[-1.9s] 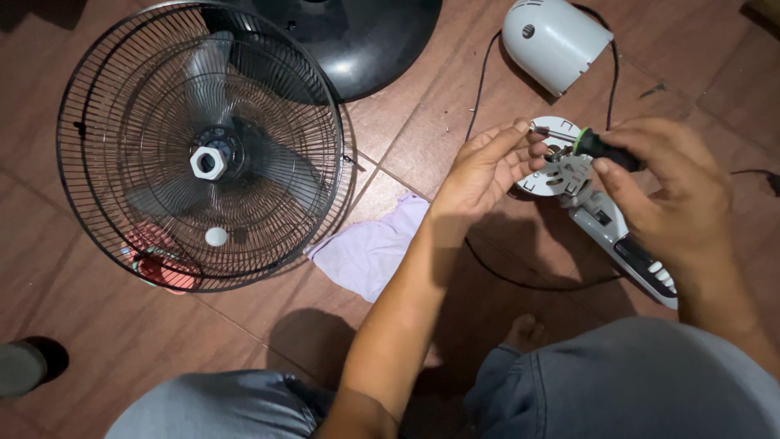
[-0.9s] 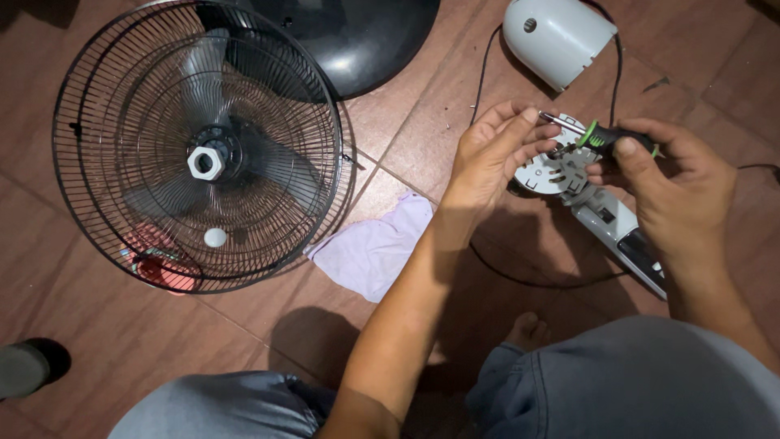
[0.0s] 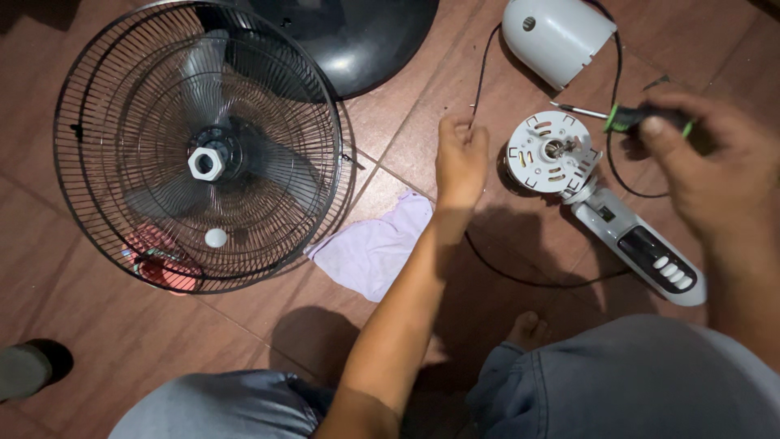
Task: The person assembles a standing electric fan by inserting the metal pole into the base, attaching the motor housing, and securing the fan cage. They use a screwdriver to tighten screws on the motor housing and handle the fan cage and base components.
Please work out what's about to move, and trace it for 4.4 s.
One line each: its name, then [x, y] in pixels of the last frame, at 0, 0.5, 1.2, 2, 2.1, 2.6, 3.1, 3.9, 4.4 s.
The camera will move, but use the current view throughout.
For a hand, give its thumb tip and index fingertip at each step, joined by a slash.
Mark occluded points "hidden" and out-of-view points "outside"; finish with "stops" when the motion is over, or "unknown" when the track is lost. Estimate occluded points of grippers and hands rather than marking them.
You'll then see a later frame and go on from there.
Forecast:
black and green screwdriver: [624, 119] [616, 108] [597, 120] [586, 121] [584, 122] [581, 122] [563, 125] [544, 137] hidden
small metal screw: [555, 104] [556, 125] [539, 139] [537, 143] [536, 143] [536, 145] hidden hidden hidden
left hand: [486, 125]/[475, 116] [522, 154]/[502, 137] [524, 158]/[511, 144] [525, 160]/[513, 141] [525, 160]/[515, 142] [526, 160]/[515, 140] [527, 160]/[520, 140] [525, 161]/[517, 139] [522, 162]/[513, 139]
right hand: [650, 126]/[653, 106] [632, 96]/[628, 81] [608, 113]/[604, 98] [589, 122]/[589, 101] [588, 122]/[587, 101] [581, 123]/[586, 104] [558, 134]/[561, 108] [544, 146]/[526, 118] [533, 147]/[548, 122]

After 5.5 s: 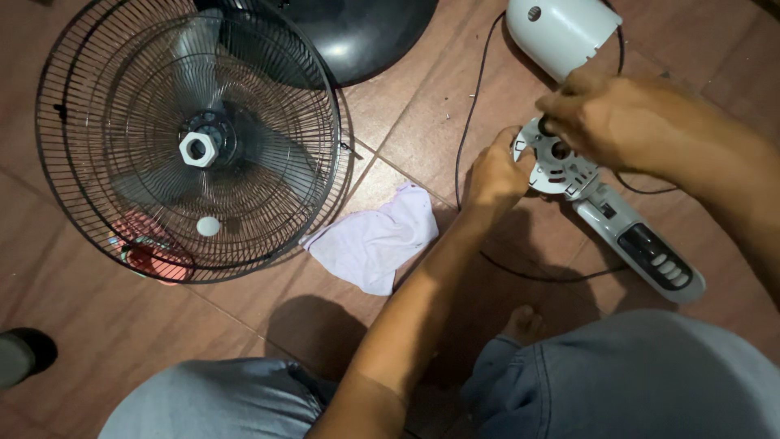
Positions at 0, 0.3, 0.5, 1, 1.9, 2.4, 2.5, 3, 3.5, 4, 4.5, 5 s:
black and green screwdriver: [550, 124] [559, 109] [550, 118] [552, 114] [556, 106] [549, 124] [553, 126] [556, 114] [570, 102] [561, 104] hidden hidden
right hand: [556, 131]/[544, 101] [544, 129]/[570, 94] [555, 131]/[561, 97] [548, 129]/[556, 85] [537, 118]/[571, 88] [567, 148]/[539, 109] [570, 146]/[543, 112] [566, 131]/[550, 97] [555, 119]/[595, 84] [544, 116]/[561, 83] [531, 125]/[556, 99] [534, 124]/[574, 108]

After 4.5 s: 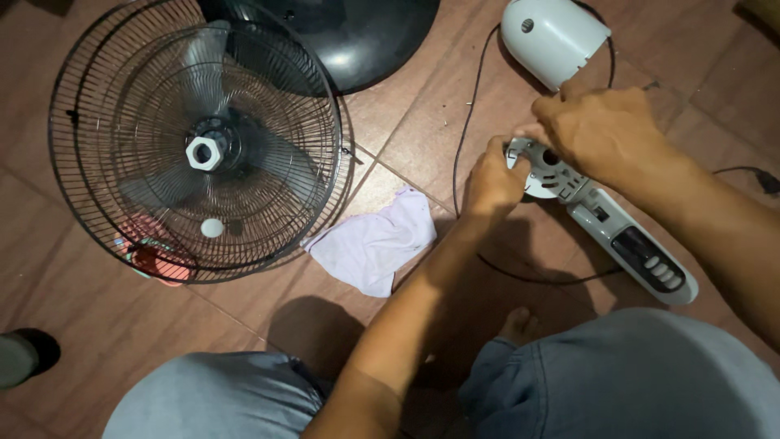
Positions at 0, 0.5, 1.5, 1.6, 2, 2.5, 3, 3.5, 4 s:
black and green screwdriver: hidden hidden [535, 142] [536, 136] [555, 122] [557, 127] [590, 119] [580, 126] [578, 129]
left hand: [524, 160]/[510, 141] [523, 162]/[512, 137] [530, 156]/[515, 144] [530, 158]/[515, 149] [523, 148]/[522, 145] [521, 150]/[525, 146] [524, 156]/[523, 144] stops
right hand: [525, 139]/[548, 117] [528, 139]/[565, 125] [540, 161]/[525, 129] [542, 155]/[530, 121] [552, 139]/[549, 103] [555, 144]/[549, 110] [592, 131]/[594, 93] [581, 139]/[582, 105] [581, 143]/[579, 110]

